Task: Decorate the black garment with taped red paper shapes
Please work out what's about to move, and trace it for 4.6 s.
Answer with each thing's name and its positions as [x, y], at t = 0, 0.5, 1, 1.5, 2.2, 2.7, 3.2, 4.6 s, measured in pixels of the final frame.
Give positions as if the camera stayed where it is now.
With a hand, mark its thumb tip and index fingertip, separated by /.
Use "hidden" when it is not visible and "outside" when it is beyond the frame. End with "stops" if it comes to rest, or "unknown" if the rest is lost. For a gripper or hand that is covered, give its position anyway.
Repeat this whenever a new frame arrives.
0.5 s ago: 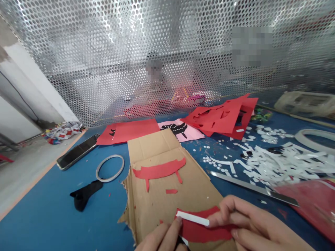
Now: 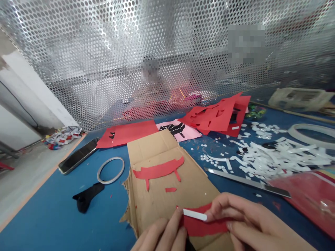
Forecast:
thin white tape roll: [111, 170] [111, 170] [111, 170] [111, 170] [111, 170] [111, 170] [110, 173] [188, 237]
curved red paper cutout with tape: hidden [202, 224] [202, 226] [202, 223] [203, 223] [207, 229] [198, 213] [213, 220]
white tape strip: hidden [194, 214] [191, 214] [191, 214] [194, 216] [193, 224] stops

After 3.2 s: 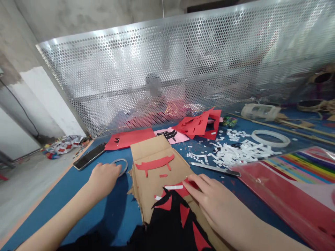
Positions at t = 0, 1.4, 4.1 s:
thin white tape roll: [118, 168] [172, 195] [128, 164]
curved red paper cutout with tape: [182, 189] [182, 176] [182, 176]
left hand: [115, 170]/[118, 174] [174, 210]/[181, 215] [132, 163]/[136, 163]
right hand: [207, 199]/[185, 188] [196, 198]/[180, 185] [216, 201]/[200, 202]

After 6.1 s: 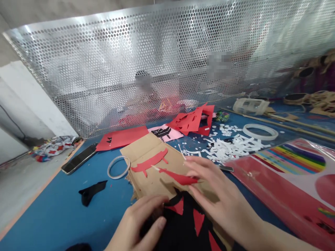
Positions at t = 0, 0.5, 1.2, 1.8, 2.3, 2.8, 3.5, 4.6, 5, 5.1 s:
curved red paper cutout with tape: [181, 178] [182, 206] [190, 225] [195, 210] [183, 203] [178, 203] [178, 202] [178, 203] stops
white tape strip: [177, 182] [177, 191] [193, 218] [197, 203] [181, 188] [178, 192] [177, 191] [179, 193] stops
white tape strip: [182, 152] [181, 162] [178, 174] [186, 165] [191, 164] [183, 168] [181, 168] [181, 170] stops
black garment with red triangles: [186, 226] [194, 238] stops
left hand: [165, 221]/[170, 200] [186, 192]/[185, 195] [200, 218]/[201, 224] [201, 217]/[202, 216] [189, 205]/[193, 217] [186, 211]/[197, 215] [187, 210]/[199, 204] [180, 211]/[191, 221] [178, 211]/[190, 223] [178, 211]/[189, 224]
right hand: [198, 183]/[182, 167] [198, 197]/[190, 171] [196, 198]/[192, 168] [201, 184]/[200, 156] [204, 197]/[191, 195] [209, 209]/[188, 201] [203, 198]/[190, 202] [202, 200]/[193, 206] [200, 199]/[195, 210] [200, 198]/[194, 208]

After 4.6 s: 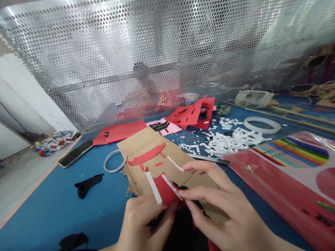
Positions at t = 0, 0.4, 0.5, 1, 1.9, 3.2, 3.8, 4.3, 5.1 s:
white tape strip: [175, 164] [175, 165] [175, 164] [175, 164] [173, 168] [175, 170] [174, 170] [175, 173] [175, 170]

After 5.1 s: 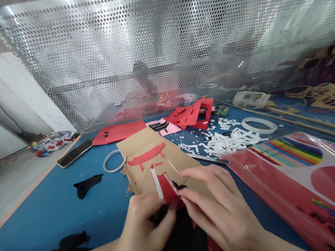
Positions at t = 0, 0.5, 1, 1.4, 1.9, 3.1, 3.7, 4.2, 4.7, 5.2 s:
curved red paper cutout with tape: [171, 193] [177, 199] [175, 193] [182, 206] [181, 219] [179, 216] [179, 208] [178, 205] [175, 197] [179, 196]
white tape strip: [172, 185] [198, 151] hidden hidden hidden hidden hidden hidden hidden hidden
white tape strip: [175, 169] [200, 135] [197, 163] [195, 188] [192, 224] [188, 221] [187, 215] [186, 216] [182, 204] [186, 207]
left hand: [174, 202]/[184, 210] [179, 207]/[187, 207] [180, 190]/[179, 196] [185, 197]/[188, 198] [185, 219]/[192, 213] [189, 219]/[192, 205] [189, 216]/[193, 201] [197, 223]/[190, 204] [187, 208]/[170, 184] [193, 219]/[179, 191]
right hand: [197, 189]/[183, 196] [210, 152]/[203, 154] [236, 130]/[235, 141] [216, 147]/[208, 141] [195, 201]/[188, 205] [193, 200]/[185, 200] [194, 197]/[186, 197] [194, 199]/[185, 200] [187, 190]/[189, 198] [185, 194]/[189, 207]

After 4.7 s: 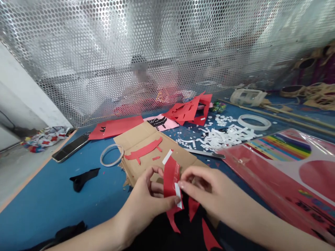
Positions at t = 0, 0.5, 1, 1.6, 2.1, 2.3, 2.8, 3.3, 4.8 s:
curved red paper cutout with tape: [171, 189] [175, 188] [177, 183] [163, 175] [162, 178] [162, 178] [160, 178] [160, 179] [179, 163]
white tape strip: [178, 196] [182, 198] [184, 190] [171, 177] [171, 181] [173, 184] [170, 181] [168, 180] hidden
left hand: [183, 199]/[167, 177] [188, 209]/[176, 183] [187, 205]/[184, 194] [176, 183]/[180, 189] [176, 190]/[182, 182] [176, 190]/[183, 184] [176, 189]/[183, 187] [176, 187]/[179, 193] [156, 165]/[157, 175]
right hand: [183, 182]/[185, 189] [181, 186]/[185, 198] [181, 176]/[186, 190] [186, 182]/[177, 189] [185, 182]/[179, 192] [186, 181]/[180, 193] [186, 181]/[175, 191] [190, 182]/[179, 194] [193, 166]/[182, 153]

